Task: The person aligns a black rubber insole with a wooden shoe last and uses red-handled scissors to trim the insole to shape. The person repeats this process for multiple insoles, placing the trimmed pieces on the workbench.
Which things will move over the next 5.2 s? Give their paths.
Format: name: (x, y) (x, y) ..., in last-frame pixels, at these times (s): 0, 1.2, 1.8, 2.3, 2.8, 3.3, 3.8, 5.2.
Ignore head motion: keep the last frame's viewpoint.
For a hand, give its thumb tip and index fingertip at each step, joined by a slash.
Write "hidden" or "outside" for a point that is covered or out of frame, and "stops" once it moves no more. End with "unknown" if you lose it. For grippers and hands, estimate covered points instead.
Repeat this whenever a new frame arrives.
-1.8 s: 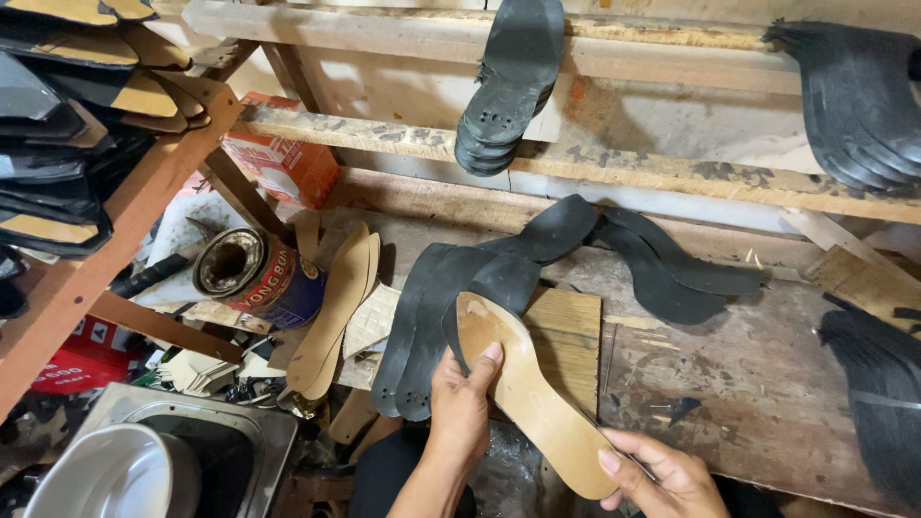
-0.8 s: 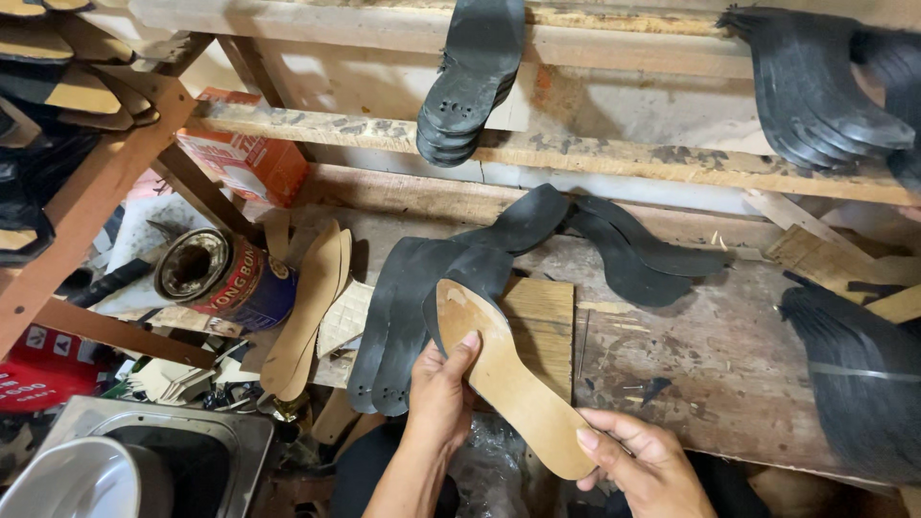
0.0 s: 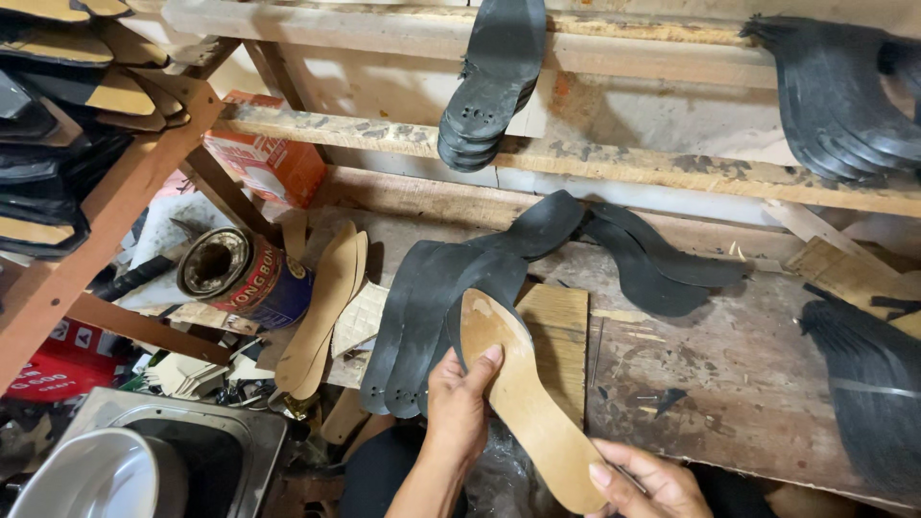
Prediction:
tan insole template: (528, 400) (558, 460) (553, 470) (553, 468) (535, 460) (540, 454) (540, 460) (555, 426)
black rubber sole: (456, 325) (543, 396) (536, 403) (532, 404) (512, 391) (515, 383) (516, 388) (536, 403)
thin silver pen: (627, 476) (593, 421) (605, 413) (617, 403) (593, 440) (594, 439) (604, 418) (567, 465)
left hand: (494, 350)/(498, 337) (556, 449)/(565, 437) (549, 453)/(560, 434) (550, 450)/(562, 428) (530, 435)/(537, 422) (537, 428)/(541, 417) (539, 431)/(545, 422) (558, 459)/(559, 429)
right hand: (594, 470)/(585, 453) (595, 431)/(590, 410) (608, 419)/(602, 401) (627, 413)/(620, 393) (599, 448)/(589, 430) (599, 450)/(593, 432) (603, 429)/(600, 410) (552, 460)/(550, 444)

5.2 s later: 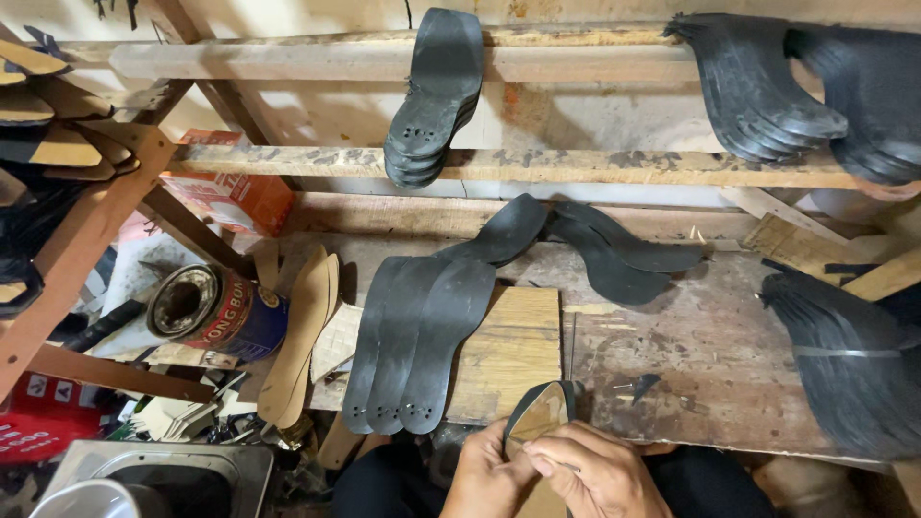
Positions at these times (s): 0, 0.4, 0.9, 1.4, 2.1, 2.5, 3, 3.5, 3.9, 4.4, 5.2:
tan insole template: (541, 424) (542, 444) (546, 473) (529, 462) (523, 426) (606, 358) (608, 367) stops
black rubber sole: (522, 404) (524, 410) (525, 409) (501, 396) (495, 452) (513, 435) (521, 437) (520, 433) (517, 423) (710, 348) (713, 362)
black rubber sole: (440, 341) (440, 341) (440, 341) (440, 341) (440, 341) (440, 341) (440, 341) (440, 341) (440, 341) (448, 323) (473, 382)
thin silver pen: (554, 462) (574, 441) (598, 415) (577, 433) (562, 444) (632, 361) (586, 450) (575, 470) (649, 432) (741, 385) hidden
left hand: (548, 457)/(547, 427) (539, 457)/(550, 431) (545, 455)/(553, 432) (524, 438)/(530, 426) (448, 391)/(479, 385) (462, 400)/(493, 407) (468, 399)/(501, 396) (460, 397)/(490, 408) (451, 386)/(484, 381) (461, 354)/(425, 318) (464, 382)/(451, 349)
right hand: (540, 458)/(536, 444) (563, 446)/(557, 431) (594, 418)/(587, 401) (593, 444)/(582, 432) (565, 492)/(562, 442) (610, 410)/(629, 355) (574, 452)/(568, 442) (573, 472)/(570, 463) (581, 474)/(576, 439) (684, 410)/(728, 372) (619, 420)/(642, 378)

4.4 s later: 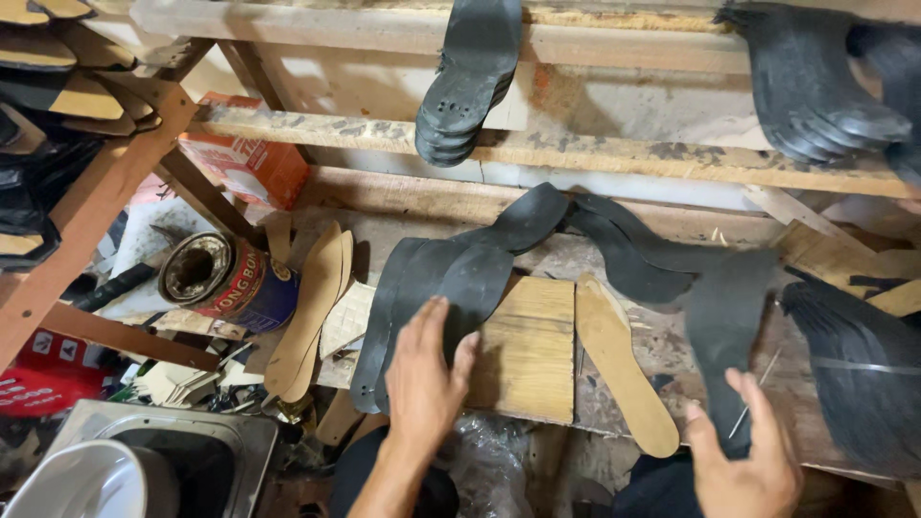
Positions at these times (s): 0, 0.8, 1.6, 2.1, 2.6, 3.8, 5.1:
tan insole template: (619, 366) (626, 362) (491, 389) (494, 404) (495, 416) (496, 419) (502, 419)
black rubber sole: (460, 309) (480, 370) (479, 309) (469, 318) (456, 324) (451, 322) (464, 321)
thin silver pen: (754, 391) hidden hidden (591, 475) (596, 488) (600, 491) (607, 493)
left hand: (471, 341)/(437, 302) (471, 369)/(459, 335) (489, 392)/(485, 371) (473, 376)/(470, 359) (462, 374)/(460, 360) (460, 374)/(462, 363) (470, 374)/(469, 360)
right hand: (693, 413)/(742, 378) (624, 417)/(651, 378) (561, 481)/(572, 423) (558, 473)/(558, 453) (559, 485)/(560, 461) (568, 488)/(564, 463) (570, 486)/(571, 464)

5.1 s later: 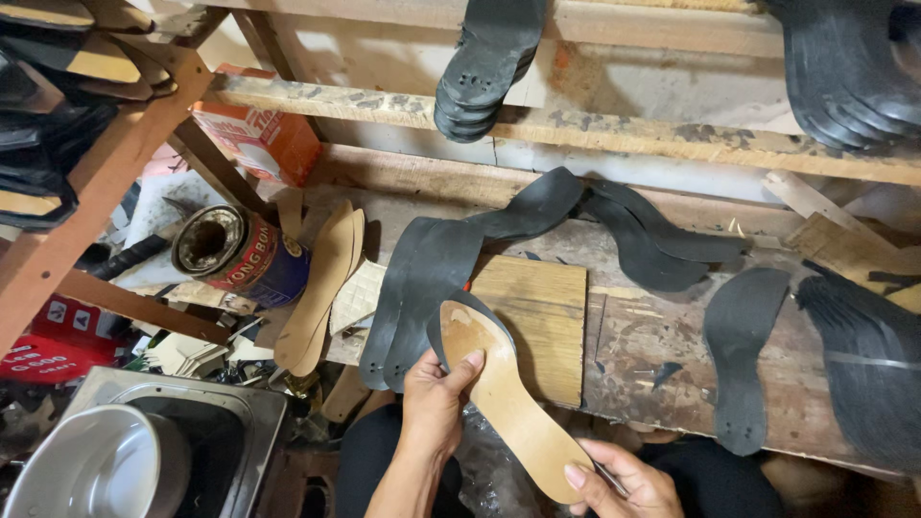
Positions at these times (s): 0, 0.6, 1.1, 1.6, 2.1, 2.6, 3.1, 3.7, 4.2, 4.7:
tan insole template: (508, 401) (511, 405) (517, 404) (515, 405) (531, 431) (554, 460) (551, 456) (550, 453) (539, 446) (531, 430)
black rubber sole: (472, 304) (475, 301) (482, 302) (483, 300) (534, 343) (538, 378) (535, 382) (532, 386) (516, 375) (505, 362)
thin silver pen: (609, 478) (613, 482) (613, 479) (614, 485) (622, 445) (565, 437) (584, 421) (609, 400) (588, 397) (585, 398)
left hand: (477, 356)/(476, 343) (480, 356)/(479, 340) (483, 357)/(487, 342) (488, 356)/(490, 341) (525, 394)/(529, 387) (554, 439)/(560, 417) (553, 431)/(562, 419) (553, 432)/(559, 420) (539, 418)/(548, 408) (525, 403)/(534, 397)
right hand: (572, 470)/(573, 448) (576, 474)/(576, 450) (580, 472)/(581, 453) (579, 480)/(578, 458) (606, 443)/(597, 416) (549, 440)/(545, 426) (569, 412)/(566, 395) (596, 389)/(593, 373) (592, 405)/(588, 389) (593, 415)/(585, 401)

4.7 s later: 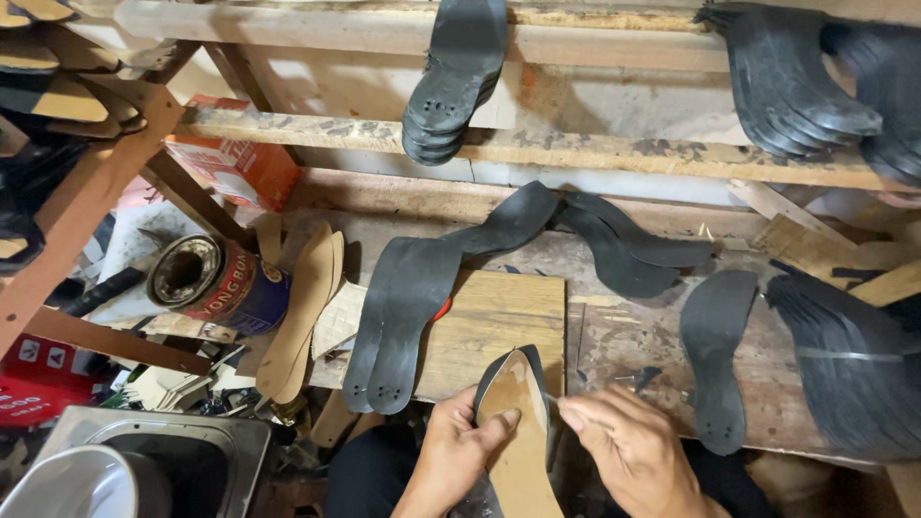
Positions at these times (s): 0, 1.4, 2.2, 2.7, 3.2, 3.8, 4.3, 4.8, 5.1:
tan insole template: (520, 443) (531, 450) (510, 425) (551, 394) (586, 359) (611, 359) (594, 365) (603, 354) (603, 354)
black rubber sole: (491, 376) (507, 390) (470, 360) (498, 402) (496, 400) (557, 328) (543, 347) (489, 364) (496, 362)
thin silver pen: (570, 407) (587, 388) (594, 400) (597, 405) (644, 396) (638, 383) (633, 397) (592, 388) (572, 416)
left hand: (512, 416)/(521, 409) (530, 433)/(539, 412) (495, 392)/(501, 384) (456, 365)/(481, 363) (443, 359)/(473, 357) (454, 367)/(457, 339) (517, 379)/(532, 356) (472, 367)/(484, 350) (477, 362)/(483, 346)
right hand: (579, 424)/(571, 411) (582, 386)/(575, 372) (585, 456)/(573, 422) (569, 451)/(569, 400) (601, 436)/(615, 384) (607, 445)/(626, 398) (595, 445)/(619, 391) (607, 416)/(600, 386) (568, 416)/(561, 403)

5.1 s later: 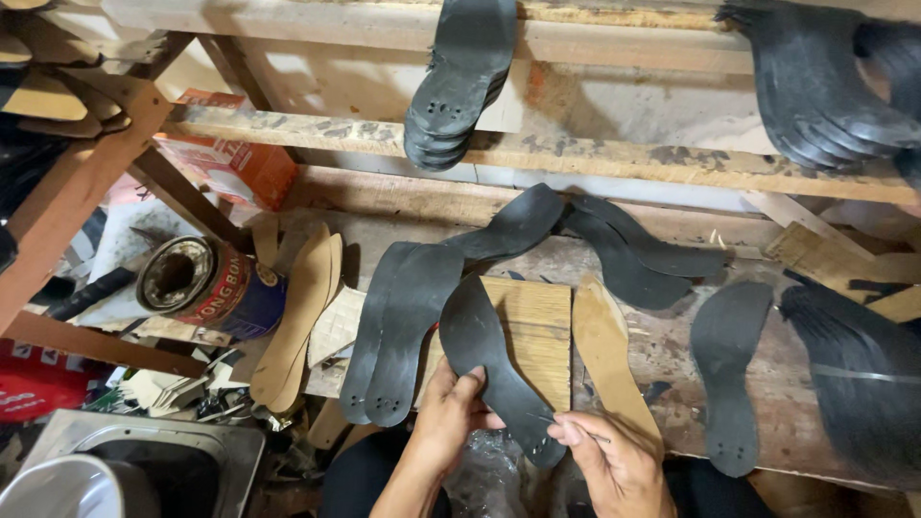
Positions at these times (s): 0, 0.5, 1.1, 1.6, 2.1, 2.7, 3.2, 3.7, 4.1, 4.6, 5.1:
tan insole template: (610, 366) (610, 366) (610, 366) (610, 366) (609, 363) (607, 367) (520, 394) (500, 393) (485, 405) (481, 414) (479, 419)
black rubber sole: (498, 371) (497, 373) (483, 369) (736, 363) (736, 372) stops
black rubber sole: (404, 329) (404, 329) (404, 329) (415, 306) (409, 303) (482, 402) (474, 354) (498, 312) (477, 326) (468, 331) (456, 329)
thin silver pen: (576, 429) (566, 429) (527, 395) (584, 385) (635, 376) (636, 387) (562, 422) (574, 469) (562, 442) (568, 453) (568, 455)
left hand: (478, 370)/(485, 352) (479, 370)/(482, 349) (472, 373)/(481, 359) (420, 347)/(384, 305) (404, 350)/(380, 308) (473, 398)/(465, 371) (481, 389)/(499, 364) (494, 394)/(482, 365) (463, 369)/(451, 346) (449, 371)/(447, 355) (450, 377)/(445, 358)
right hand: (571, 429)/(564, 414) (565, 431)/(558, 417) (511, 452)/(515, 399) (703, 410)/(748, 386) (600, 424)/(621, 386) (604, 440)/(625, 382) (529, 483)/(549, 431) (547, 477)/(550, 440) (548, 480)/(551, 453) (549, 484)/(547, 459) (549, 489)/(544, 463)

